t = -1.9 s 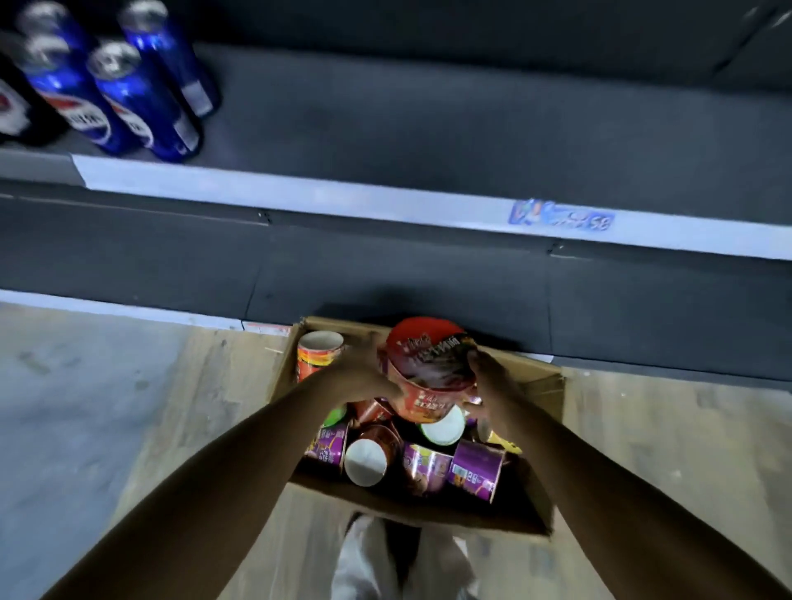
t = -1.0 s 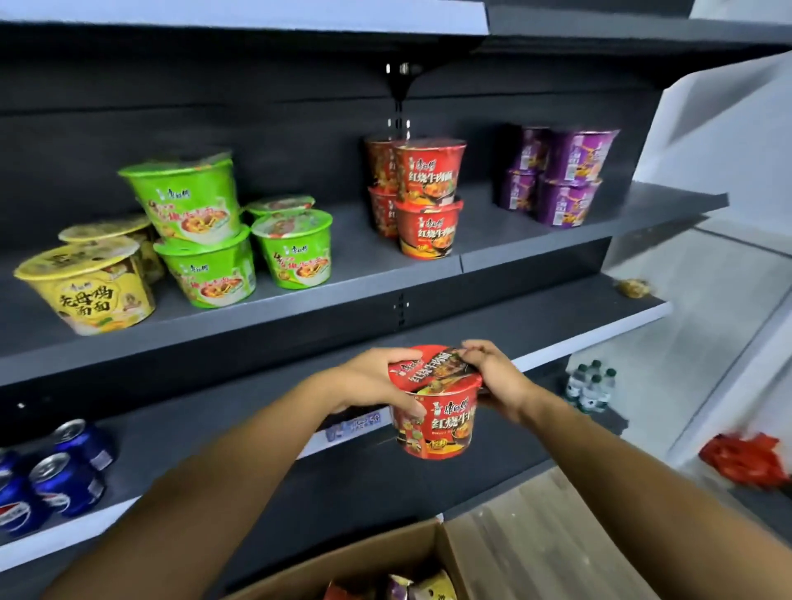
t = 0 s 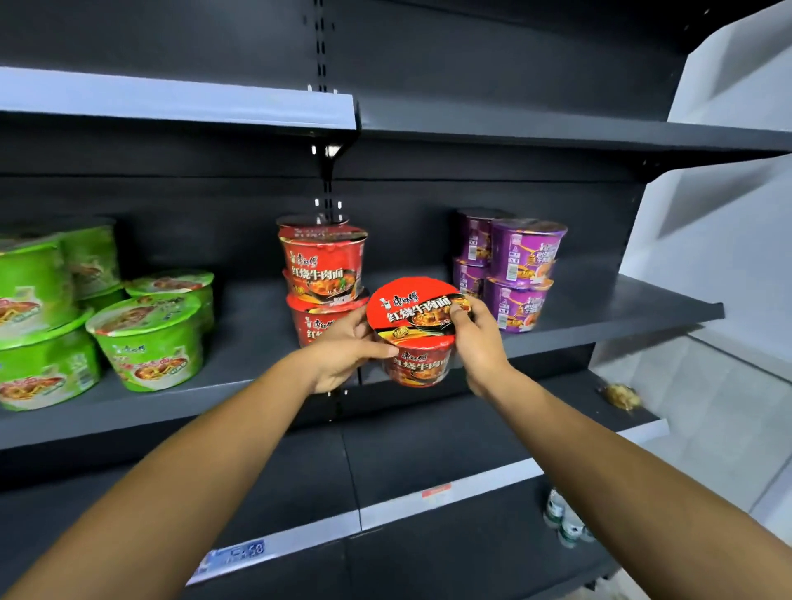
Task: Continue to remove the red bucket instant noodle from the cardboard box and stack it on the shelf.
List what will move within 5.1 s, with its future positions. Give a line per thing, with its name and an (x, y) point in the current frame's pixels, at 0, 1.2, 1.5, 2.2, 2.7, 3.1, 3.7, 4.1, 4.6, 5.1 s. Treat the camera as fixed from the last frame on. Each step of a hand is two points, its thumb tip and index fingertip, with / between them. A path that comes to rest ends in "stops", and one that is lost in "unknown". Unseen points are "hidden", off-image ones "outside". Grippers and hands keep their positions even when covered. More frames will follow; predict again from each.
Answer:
red instant noodle bucket: (416, 332) (415, 301) (405, 295) (400, 289) (387, 290) stops
left hand: (396, 356)/(395, 316) (402, 299)/(403, 297) (397, 298)/(381, 292) (392, 273)/(390, 267) (383, 270)/(379, 268) (383, 272)/(376, 269) (378, 275)/(373, 275) (381, 275)/(376, 269) (419, 302)/(427, 300) (387, 388)/(389, 389)
right hand: (455, 304)/(452, 297) (428, 276)/(431, 264) (405, 286)/(405, 270) (409, 287)/(392, 265) (398, 281)/(383, 264) (397, 281)/(382, 263) (406, 277)/(393, 263) (420, 278)/(400, 252) (427, 308)/(414, 294) (404, 374)/(399, 381)

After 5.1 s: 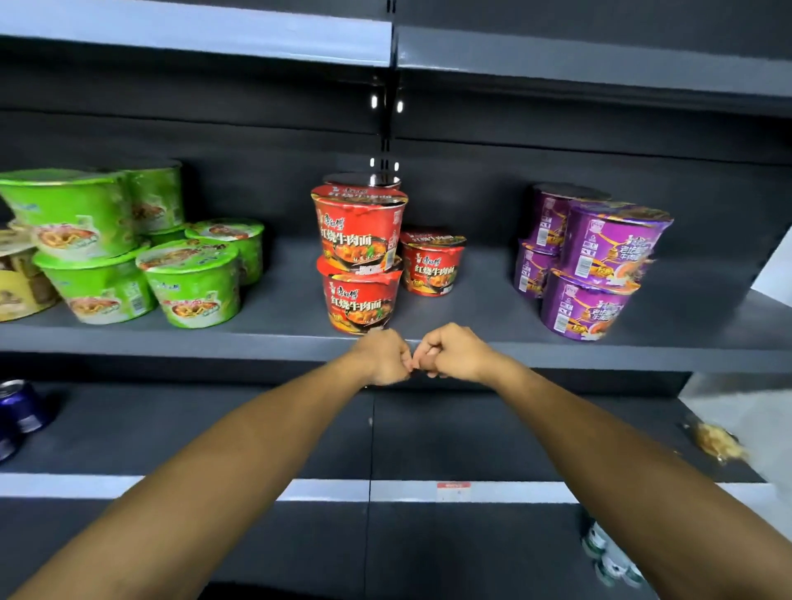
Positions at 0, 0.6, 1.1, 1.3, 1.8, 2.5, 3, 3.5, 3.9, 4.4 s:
red instant noodle bucket: hidden hidden hidden outside outside outside outside outside outside (226, 575)
left hand: (403, 372)/(407, 373) (277, 571)/(266, 585) outside outside outside outside outside outside (179, 597)/(177, 552) (234, 538)/(228, 546)
right hand: (424, 362)/(418, 367) (281, 569)/(285, 567) outside outside outside outside outside outside outside (253, 559)/(282, 511)

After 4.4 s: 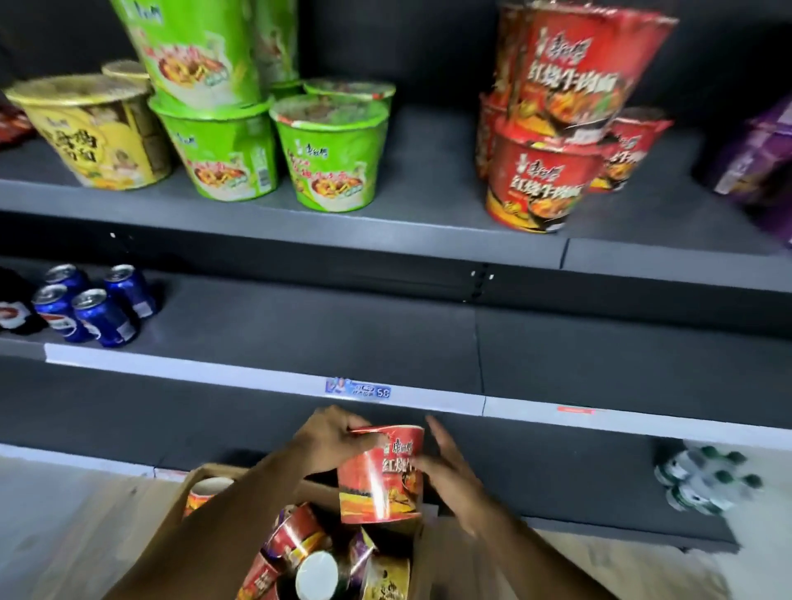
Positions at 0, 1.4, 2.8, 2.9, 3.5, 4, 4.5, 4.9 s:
red instant noodle bucket: (381, 474) (760, 189) (657, 196) (658, 195) (643, 191) (647, 191) (647, 193) (637, 197)
left hand: (383, 440)/(379, 447) outside (713, 160)/(708, 152) (705, 164)/(708, 144) (668, 165)/(669, 136) (679, 172)/(686, 133) (692, 183)/(685, 130) (667, 145)/(648, 140)
right hand: (404, 461)/(421, 417) outside (699, 196)/(673, 138) (687, 191)/(672, 138) (691, 199)/(674, 131) (691, 189)/(684, 126) (705, 163)/(686, 131) (705, 102)/(680, 97)

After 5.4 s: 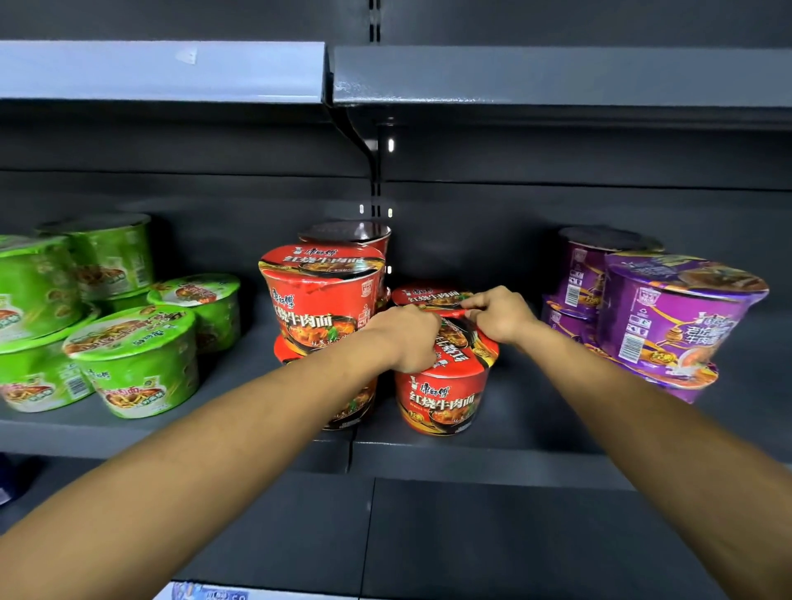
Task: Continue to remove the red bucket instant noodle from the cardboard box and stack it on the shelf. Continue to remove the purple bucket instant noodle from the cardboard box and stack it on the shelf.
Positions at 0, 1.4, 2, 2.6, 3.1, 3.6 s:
left hand: (427, 346)/(432, 325) (359, 402)/(383, 401) (278, 530)/(300, 528) outside outside outside
right hand: (468, 307)/(463, 300) (453, 353)/(444, 341) (349, 495)/(341, 473) outside outside outside

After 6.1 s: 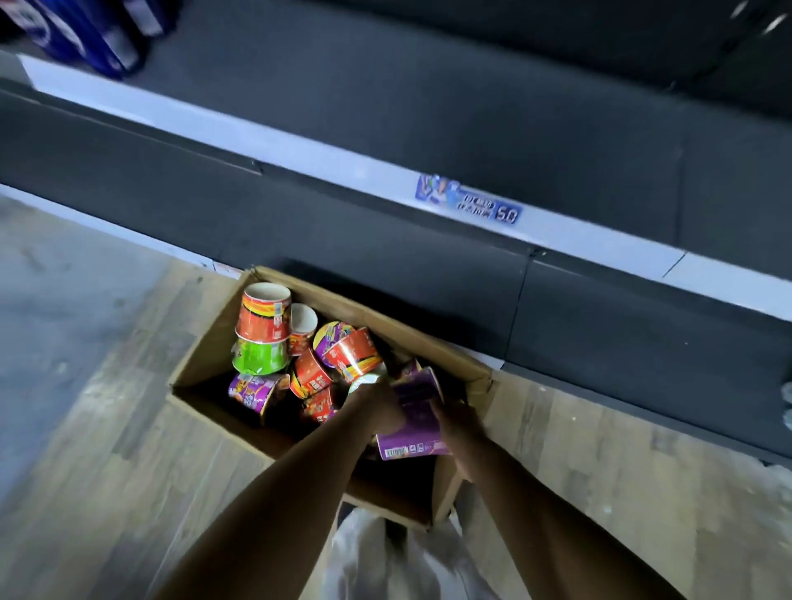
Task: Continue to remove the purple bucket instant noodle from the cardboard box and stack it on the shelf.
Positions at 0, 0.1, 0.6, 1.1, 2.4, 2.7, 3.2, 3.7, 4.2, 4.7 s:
purple instant noodle bucket: (412, 418) (415, 415) (544, 438) hidden hidden hidden hidden hidden hidden hidden
left hand: (401, 410)/(385, 398) (402, 397)/(386, 390) (544, 320)/(519, 330) unknown
right hand: (434, 394)/(432, 400) (435, 389)/(430, 394) (569, 357)/(546, 372) unknown

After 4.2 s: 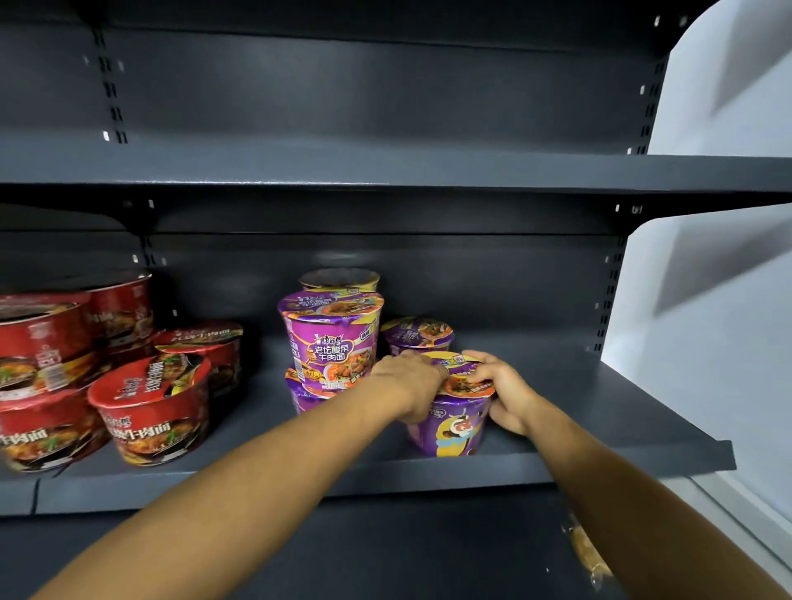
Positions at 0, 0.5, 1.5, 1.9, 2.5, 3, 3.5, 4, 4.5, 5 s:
purple instant noodle bucket: (450, 406) (456, 405) (432, 405) (429, 407) (430, 406) (432, 407) (433, 406) (433, 406) (434, 406) (429, 412)
left hand: (420, 408)/(442, 368) (479, 401)/(443, 382) (443, 394)/(424, 370) (400, 392)/(417, 360) (435, 395)/(419, 358) (451, 393)/(424, 355) (421, 405)/(424, 356) (419, 400)/(417, 367) (423, 401)/(415, 372) (392, 388)/(404, 369)
right hand: (463, 379)/(458, 356) (475, 360)/(477, 357) (437, 364)/(426, 356) (436, 371)/(420, 360) (453, 371)/(419, 363) (458, 366)/(420, 369) (442, 364)/(426, 360) (440, 372)/(426, 360) (439, 371)/(426, 362) (420, 368)/(409, 364)

